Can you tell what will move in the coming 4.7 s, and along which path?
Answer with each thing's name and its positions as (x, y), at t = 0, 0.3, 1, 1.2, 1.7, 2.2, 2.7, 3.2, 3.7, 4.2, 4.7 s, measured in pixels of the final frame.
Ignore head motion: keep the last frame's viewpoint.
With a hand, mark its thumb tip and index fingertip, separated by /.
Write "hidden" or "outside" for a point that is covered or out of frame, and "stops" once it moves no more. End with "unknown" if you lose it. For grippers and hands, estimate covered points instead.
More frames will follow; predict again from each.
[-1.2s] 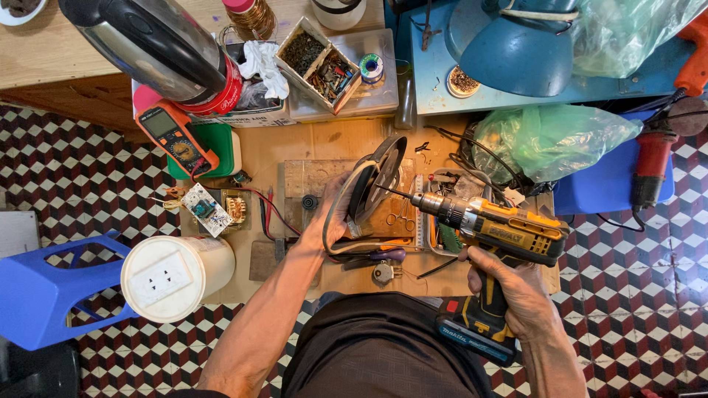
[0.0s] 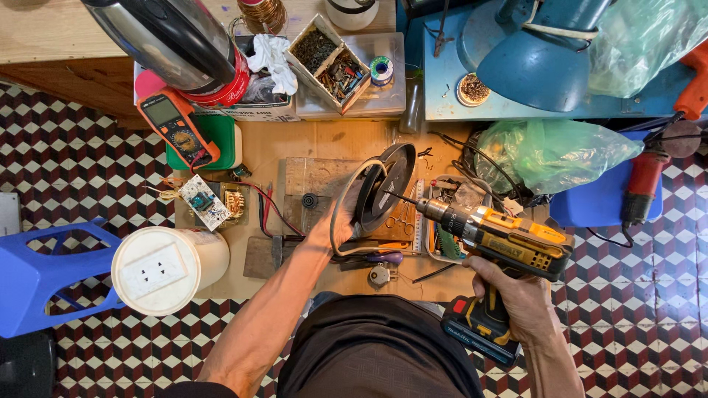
yellow and black cordless drill: (506, 245) (506, 244) (475, 235) (463, 234) (468, 237) (478, 248) (469, 238) (467, 231) (469, 233) (483, 219) (481, 222)
round black kettle base with cord: (385, 188) (384, 188) (391, 189) (390, 190) (393, 189) (377, 195) (372, 195) (374, 193) (375, 194) (382, 194) (386, 195)
left hand: (376, 172)/(392, 179) (378, 169)/(395, 173) (331, 169)/(357, 180) (307, 164)/(335, 173) (377, 206)/(361, 206) (360, 212)/(362, 208) (358, 209)/(360, 211) (364, 209)/(365, 211) (367, 209)/(367, 209) (373, 210)/(372, 205) (374, 210)/(374, 207)
right hand: (474, 264)/(475, 255) (473, 263)/(474, 254) (443, 251)/(447, 251) (431, 250)/(437, 248) (434, 250)/(440, 250) (446, 262)/(453, 261) (441, 257)/(447, 263) (439, 254)/(446, 254) (439, 255)/(446, 255) (460, 250)/(461, 232) (459, 253)/(463, 228)

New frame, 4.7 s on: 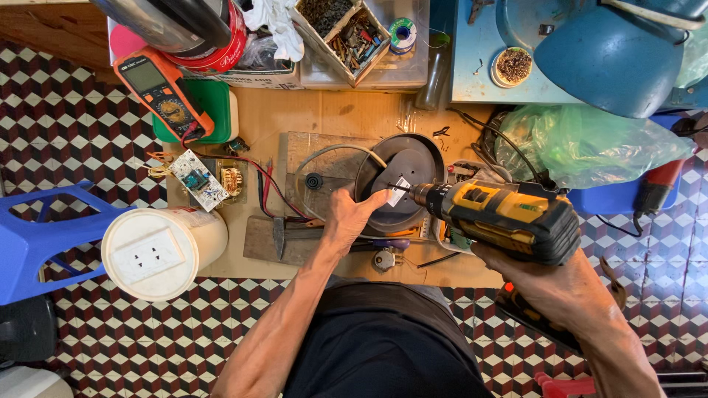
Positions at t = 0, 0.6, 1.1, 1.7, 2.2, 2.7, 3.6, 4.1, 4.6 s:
right hand: (480, 254)/(484, 225) (480, 260)/(486, 237) (473, 260)/(477, 236) (481, 245)/(481, 208) (478, 243)/(486, 206) (482, 249)/(486, 220) (471, 257)/(486, 232) (473, 252)/(480, 237) (465, 241)/(475, 235)

